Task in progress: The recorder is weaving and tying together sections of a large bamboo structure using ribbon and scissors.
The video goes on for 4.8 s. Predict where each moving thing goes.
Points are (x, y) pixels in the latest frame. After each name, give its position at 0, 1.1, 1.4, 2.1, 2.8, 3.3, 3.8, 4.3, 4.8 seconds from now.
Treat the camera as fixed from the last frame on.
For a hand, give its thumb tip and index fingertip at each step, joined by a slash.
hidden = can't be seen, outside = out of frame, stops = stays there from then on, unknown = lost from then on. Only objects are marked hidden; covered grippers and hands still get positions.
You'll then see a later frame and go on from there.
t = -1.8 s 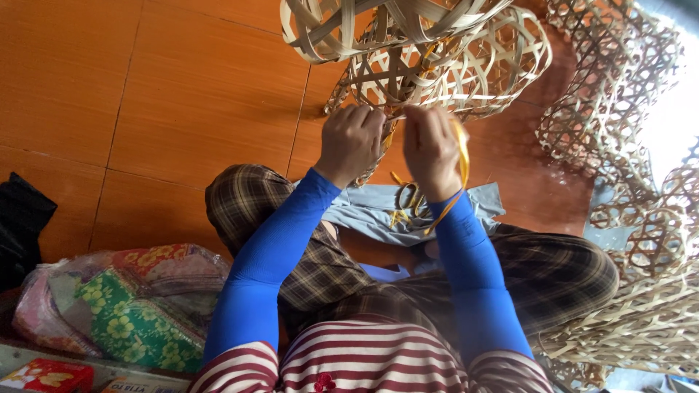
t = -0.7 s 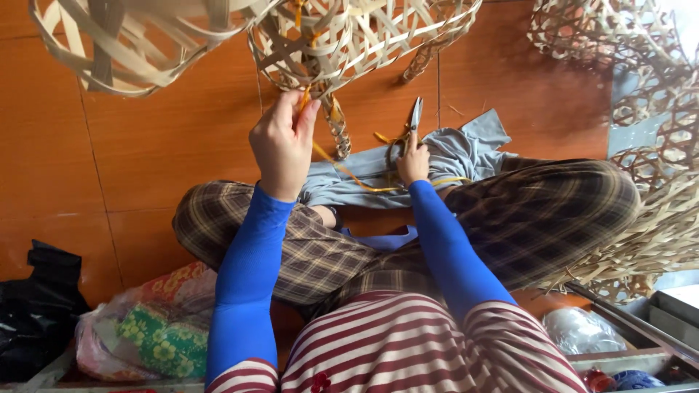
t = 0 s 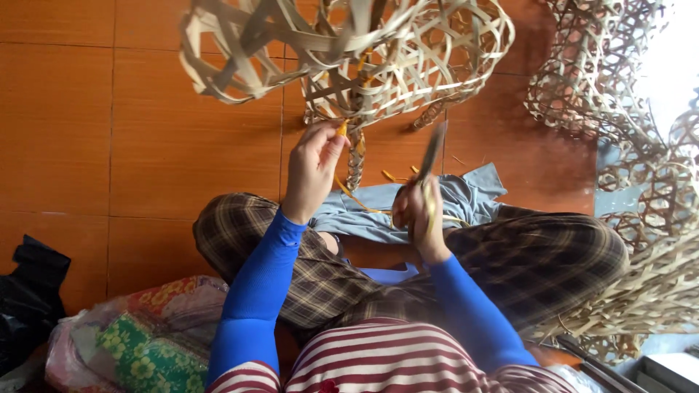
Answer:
woven bamboo animal frame: (382, 60) (382, 60) (382, 60) (394, 60) (383, 89) (392, 72) (392, 70) (387, 81) (390, 101)
gold-handled scissors: (426, 180) (413, 196) (400, 210) stops
long yellow ribbon: (349, 194) (324, 227) (370, 271) stops
left hand: (341, 136)/(341, 141) (334, 182)/(330, 176) (312, 157)/(296, 131) (331, 141)/(318, 117) (336, 136)/(329, 110) (341, 133)/(321, 77) (335, 126)/(328, 79) (366, 122)/(365, 101) (341, 116)/(328, 73)
right hand: (422, 185)/(420, 178) (402, 194)/(413, 192) (362, 183)/(376, 154) (399, 146)/(397, 114) (401, 135)/(409, 108) (486, 109)/(525, 64) (469, 76)/outside (460, 81)/(474, 7) unknown

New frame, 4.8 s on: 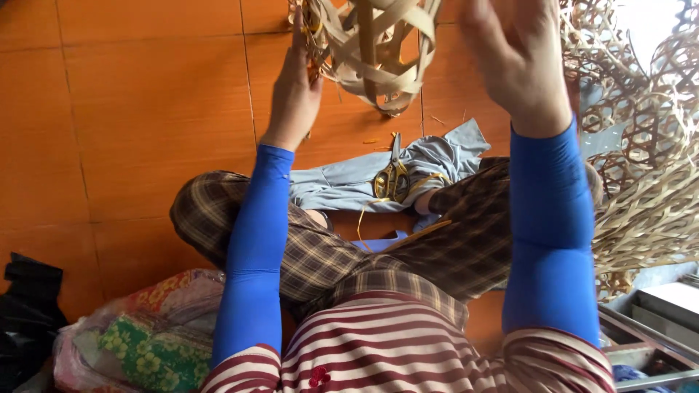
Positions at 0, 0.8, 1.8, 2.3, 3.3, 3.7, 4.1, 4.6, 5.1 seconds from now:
woven bamboo animal frame: (366, 44) (394, 70) (393, 52) (385, 59) (378, 47) (380, 49) (385, 57) (386, 58) (376, 42)
left hand: (318, 71)/(297, 20) (309, 73)/(309, 58) (353, 79)/(347, 62) (321, 68)/(317, 47) (311, 59)/(313, 42) (314, 71)/(318, 53) (313, 73)/(319, 44) (317, 76)/(325, 49) (312, 75)/(318, 56)

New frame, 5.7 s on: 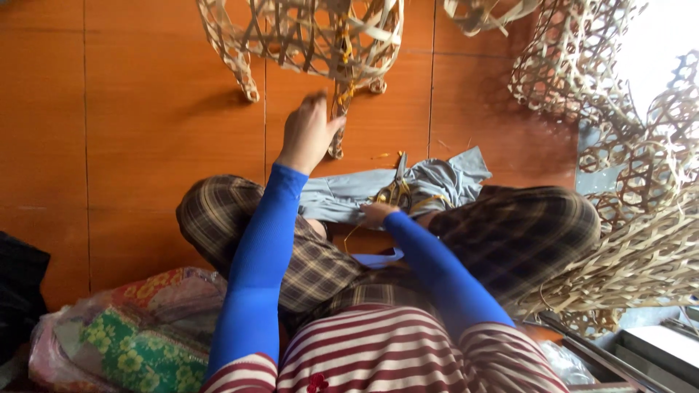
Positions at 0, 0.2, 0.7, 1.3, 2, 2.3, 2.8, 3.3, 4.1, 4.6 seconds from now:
woven bamboo animal frame: (322, 33) (322, 33) (322, 33) (322, 33) (322, 33) (322, 33) (302, 32) (307, 42) (337, 20) (358, 26)
long yellow ribbon: (352, 234) (350, 235) (371, 239) (395, 134) (413, 198) (351, 129) (370, 112) (419, 85) (403, 85) (390, 87)
left hand: (342, 117)/(329, 95) (336, 150)/(320, 140) (303, 139)/(288, 135) (343, 146)/(350, 145) (351, 158)/(342, 158) (323, 98)/(317, 93) (338, 76)/(335, 68) (365, 86)/(360, 81) (353, 86)/(343, 85) (354, 88)/(331, 65)
right hand: (360, 224)/(363, 211) (358, 208)/(366, 211) (360, 178)/(360, 185) (451, 129)/(441, 138) (330, 177)/(338, 136) (382, 138)/(381, 134) (404, 123)/(406, 125) (447, 109)/(450, 114) (385, 69)/(362, 61) (374, 88)/(352, 65)

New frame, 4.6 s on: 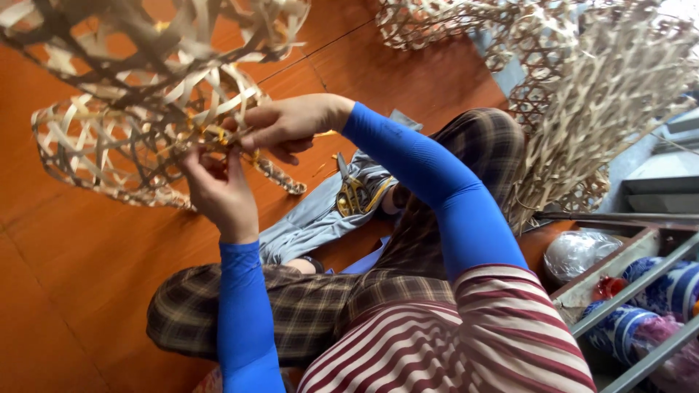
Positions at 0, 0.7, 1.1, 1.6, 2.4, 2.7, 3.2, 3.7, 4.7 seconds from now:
woven bamboo animal frame: (164, 120) (113, 156) (117, 155) (127, 153) (119, 153) (121, 155) (120, 158) (115, 162) (115, 160)
long yellow ribbon: (240, 142) (220, 138) (326, 145) (328, 150) (233, 126) (234, 128) (303, 134) stops
left hand: (236, 145)/(202, 140) (225, 162)/(182, 150) (231, 161)/(211, 148) (232, 152)/(233, 150) (235, 148)/(240, 143) (235, 145)/(241, 144) (235, 150)/(244, 148) (226, 159)/(219, 150) (232, 149)/(231, 142)
right hand: (247, 140)/(221, 128) (231, 133)/(218, 131) (232, 130)/(226, 130) (237, 131)/(230, 131) (246, 139)/(245, 112) (247, 145)/(238, 108) (251, 154)/(229, 148) (242, 155)/(229, 146) (245, 152)/(227, 142)

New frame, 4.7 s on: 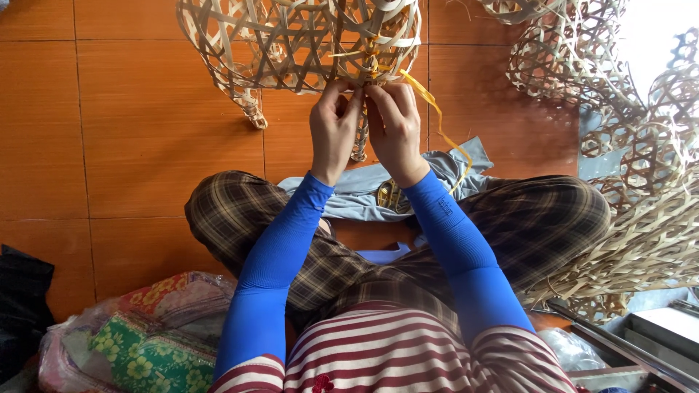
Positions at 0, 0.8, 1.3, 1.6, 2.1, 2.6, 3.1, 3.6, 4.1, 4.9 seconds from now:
woven bamboo animal frame: (311, 42) (318, 43) (311, 41) (317, 44) (312, 46) (318, 51) (353, 69) (350, 59) (358, 67) (355, 61)
long yellow ribbon: (437, 112) (442, 115) (430, 113) (438, 114) (396, 98) (392, 104) (412, 149) (428, 166) (422, 166) (418, 193)
left hand: (357, 92)/(359, 84) (357, 92)/(366, 95) (354, 92)/(346, 90) (365, 106)/(361, 89) (349, 117)/(344, 114) (382, 120)/(380, 109) (408, 120)/(407, 116) (409, 122)/(401, 118) (400, 118)/(403, 108) (405, 130)/(408, 128)
right hand: (372, 101)/(368, 83) (373, 93)/(374, 88) (385, 102)/(388, 100) (379, 115)/(383, 106) (399, 106)/(402, 106) (393, 127)/(390, 123) (422, 118)/(411, 94) (415, 128)/(422, 117) (422, 120)/(420, 108) (437, 105)/(437, 108)

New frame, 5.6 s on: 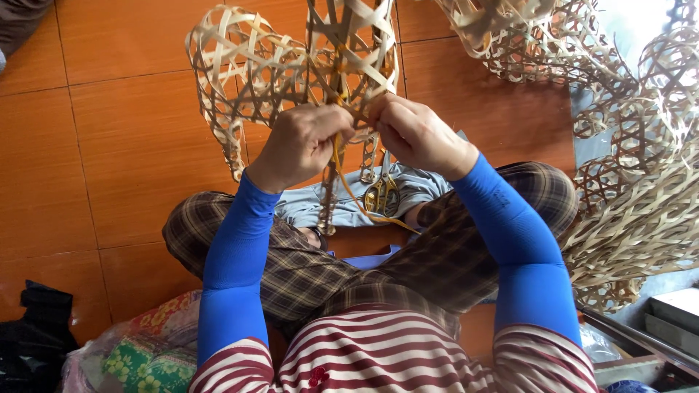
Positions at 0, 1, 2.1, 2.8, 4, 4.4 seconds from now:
woven bamboo animal frame: (306, 71) (308, 69) (322, 68) (323, 68) (322, 31) (338, 44)
long yellow ribbon: (349, 191) (349, 113) (388, 212) (383, 190) (321, 207) (325, 199)
left hand: (347, 131)/(348, 131) (358, 125)/(358, 114) (352, 126)/(358, 104) (361, 124)/(354, 116) (329, 103)/(323, 110) (308, 91)/(303, 96)
right hand: (378, 127)/(387, 127) (373, 115)/(366, 104) (368, 133)/(358, 123) (374, 123)/(367, 113) (334, 151)/(325, 144) (358, 168)/(355, 166)

